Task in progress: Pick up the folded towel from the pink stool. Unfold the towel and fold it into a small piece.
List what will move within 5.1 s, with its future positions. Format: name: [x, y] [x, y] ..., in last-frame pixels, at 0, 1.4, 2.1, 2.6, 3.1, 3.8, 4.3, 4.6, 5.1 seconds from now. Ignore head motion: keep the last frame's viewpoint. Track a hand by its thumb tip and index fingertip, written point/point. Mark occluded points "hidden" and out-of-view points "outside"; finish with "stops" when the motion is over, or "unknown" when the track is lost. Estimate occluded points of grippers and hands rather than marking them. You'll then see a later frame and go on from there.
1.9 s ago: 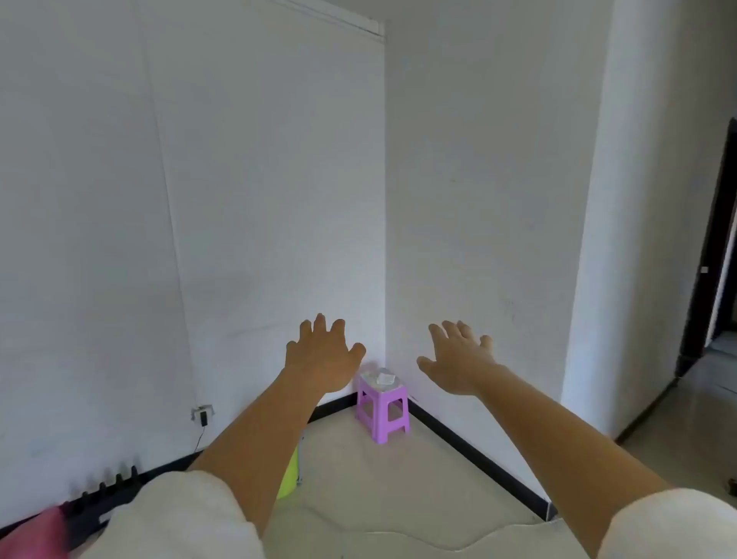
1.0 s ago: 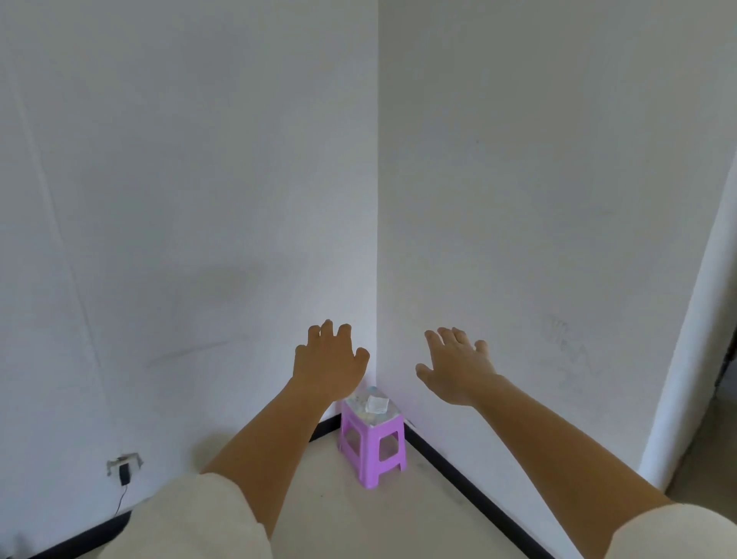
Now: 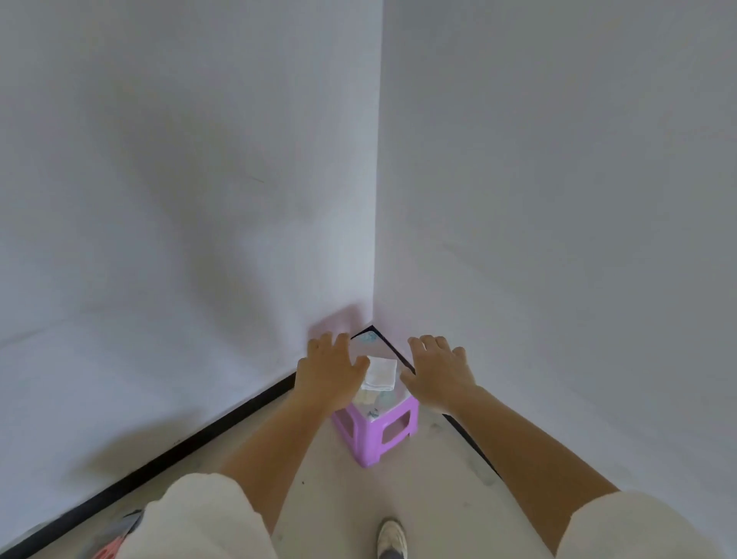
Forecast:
small white towel: [380, 373] [380, 370] [506, 357] outside hidden hidden hidden hidden hidden
left hand: [359, 351]/[347, 332] [371, 370]/[371, 379] [485, 346]/[492, 351] outside unknown
right hand: [404, 361]/[411, 336] [384, 367]/[381, 365] [519, 372]/[512, 358] outside unknown

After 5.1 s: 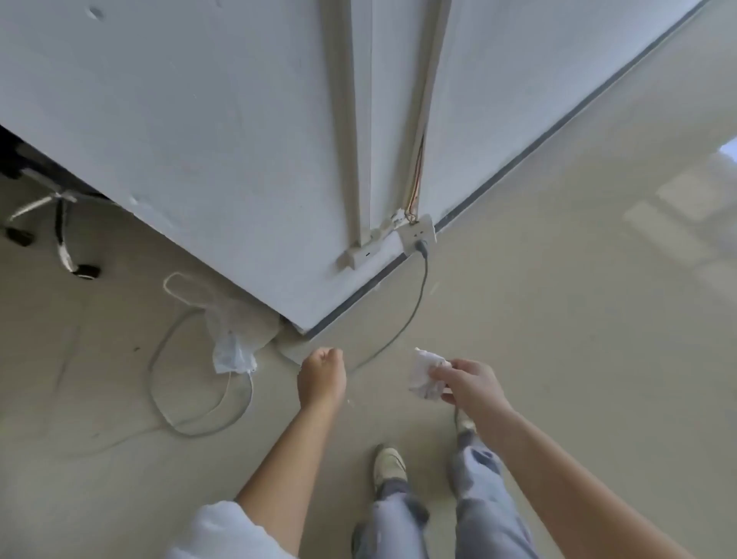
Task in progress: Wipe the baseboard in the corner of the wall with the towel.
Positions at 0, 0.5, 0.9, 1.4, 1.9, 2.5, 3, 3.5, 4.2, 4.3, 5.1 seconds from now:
small white towel: [427, 373] [359, 347] [313, 343] [351, 319] [318, 336] [313, 336] [320, 341] [357, 311] [355, 307] [350, 316] [346, 324]
left hand: [333, 354]/[340, 358] [306, 345]/[293, 336] [311, 346]/[301, 328] [305, 342]/[301, 327] [301, 343]/[301, 326] [306, 347]/[301, 327] [321, 353]/[301, 329] [320, 355]/[301, 328] [316, 357]/[301, 328] [316, 358]/[301, 328] [322, 358]/[316, 331]
right hand: [430, 373]/[432, 378] [361, 345]/[363, 352] [317, 345]/[313, 348] [354, 320]/[348, 317] [321, 336]/[316, 331] [316, 336]/[311, 335] [324, 340]/[319, 338] [359, 312]/[357, 307] [357, 308]/[353, 306] [354, 316]/[347, 314] [350, 322]/[345, 321]

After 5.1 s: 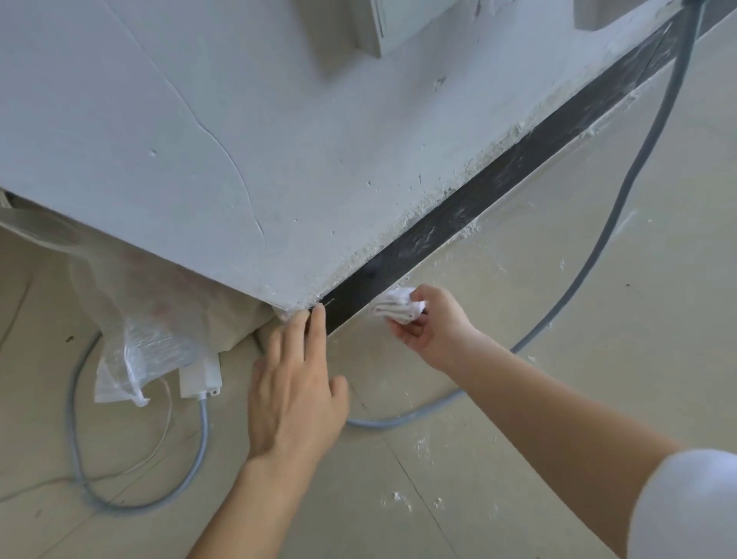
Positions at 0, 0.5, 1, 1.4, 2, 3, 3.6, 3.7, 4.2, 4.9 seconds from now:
small white towel: [397, 304] [444, 243] [381, 286] [470, 242] [446, 224] [492, 224] [512, 186] [488, 222] [495, 204] [717, 215]
left hand: [326, 385]/[317, 314] [334, 326]/[350, 269] [326, 322]/[347, 264] [348, 333]/[346, 269] [347, 333]/[341, 268] [345, 329]/[343, 267] [344, 328]/[345, 265] [346, 328]/[345, 265] [350, 324]/[353, 261] [476, 149]/[516, 74]
right hand: [406, 301]/[395, 297] [454, 246]/[447, 236] [389, 284]/[380, 282] [477, 244]/[471, 238] [454, 226]/[444, 220] [506, 221]/[502, 218] [523, 191]/[521, 186] [503, 217]/[500, 215] [510, 197]/[504, 200] [713, 183]/[703, 198]

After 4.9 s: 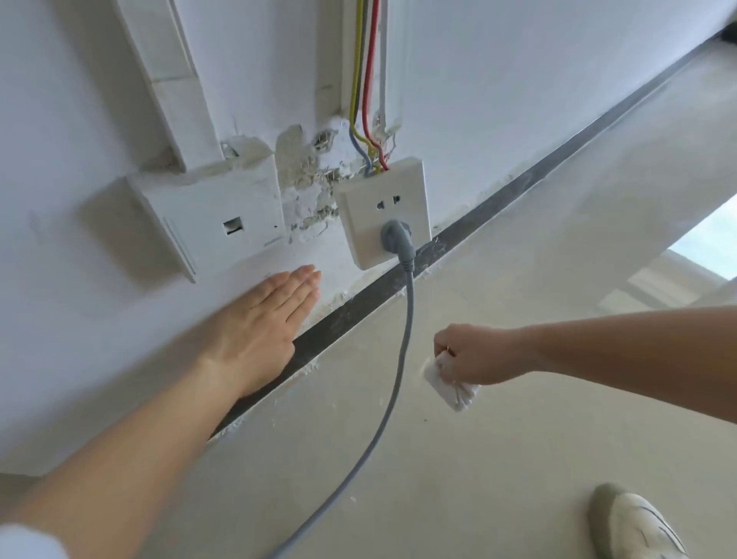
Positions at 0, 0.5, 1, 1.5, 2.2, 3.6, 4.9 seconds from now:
small white towel: [449, 384] [335, 379] [298, 365] [369, 325] [375, 323] [407, 301] [414, 305]
left hand: [297, 324]/[325, 276] [297, 307]/[325, 268] [300, 298]/[283, 289] [281, 307]/[296, 285] [279, 316]/[289, 294] [276, 343]/[290, 297] [404, 358]/[403, 379]
right hand: [444, 363]/[443, 370] [344, 374]/[340, 380] [308, 362]/[292, 366] [372, 328]/[365, 321] [380, 323]/[374, 314] [413, 300]/[401, 296] [419, 309]/[413, 303]

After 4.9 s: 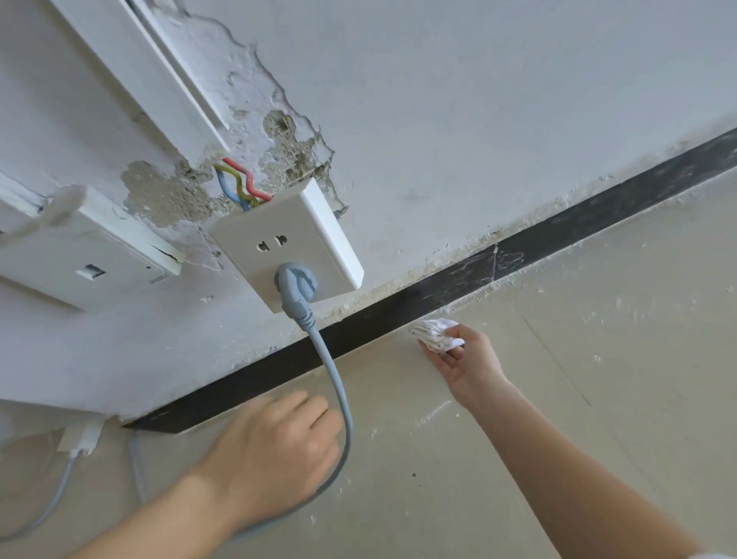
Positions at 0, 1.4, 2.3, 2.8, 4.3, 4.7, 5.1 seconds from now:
small white towel: [436, 334] [444, 292] [453, 296] [533, 268] [540, 270] [483, 265] [580, 246]
left hand: [318, 421]/[310, 444] [439, 181]/[520, 133] [461, 191]/[537, 123] [433, 213]/[485, 151] [436, 226]/[487, 158] [411, 237]/[478, 161] [411, 235]/[479, 157]
right hand: [441, 340]/[436, 331] [451, 289]/[437, 285] [463, 298]/[449, 296] [541, 266]/[524, 266] [550, 267]/[542, 277] [478, 261]/[497, 269] [577, 233]/[589, 254]

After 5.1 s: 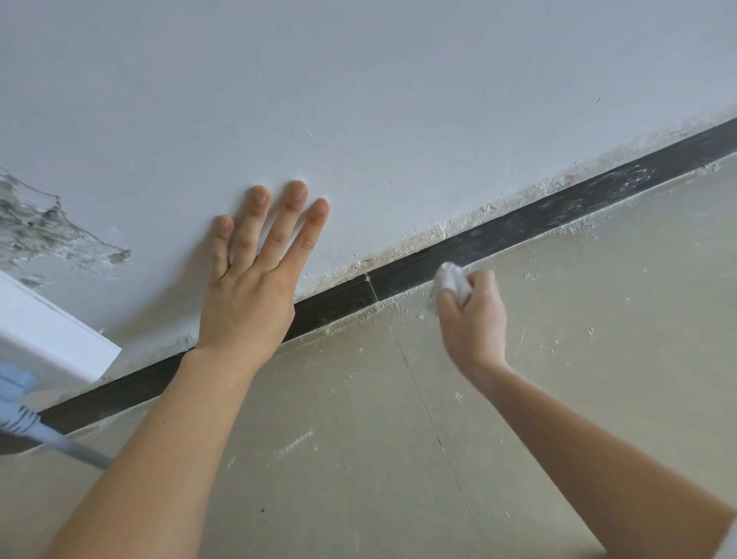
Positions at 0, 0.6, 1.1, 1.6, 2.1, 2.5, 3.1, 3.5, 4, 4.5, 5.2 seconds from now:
small white towel: [449, 285] [369, 302] [426, 280] [511, 240] [397, 311] [484, 261] [436, 279] [513, 229] [450, 299] [517, 231] [531, 222]
left hand: [254, 267]/[313, 192] [266, 267]/[308, 193] [353, 242]/[338, 164] [349, 241]/[350, 171] [349, 240]/[349, 169] [350, 244]/[351, 169] [348, 247]/[352, 168] [347, 245]/[351, 169] [345, 241]/[351, 165] [369, 232]/[372, 163] [504, 146]/[572, 71]
right hand: [447, 270]/[458, 294] [365, 300]/[370, 307] [421, 279]/[432, 284] [504, 244]/[514, 244] [392, 311]/[392, 314] [484, 264]/[487, 260] [425, 278]/[450, 293] [502, 230]/[523, 237] [445, 302]/[463, 310] [524, 229]/[538, 236] [528, 219]/[554, 219]

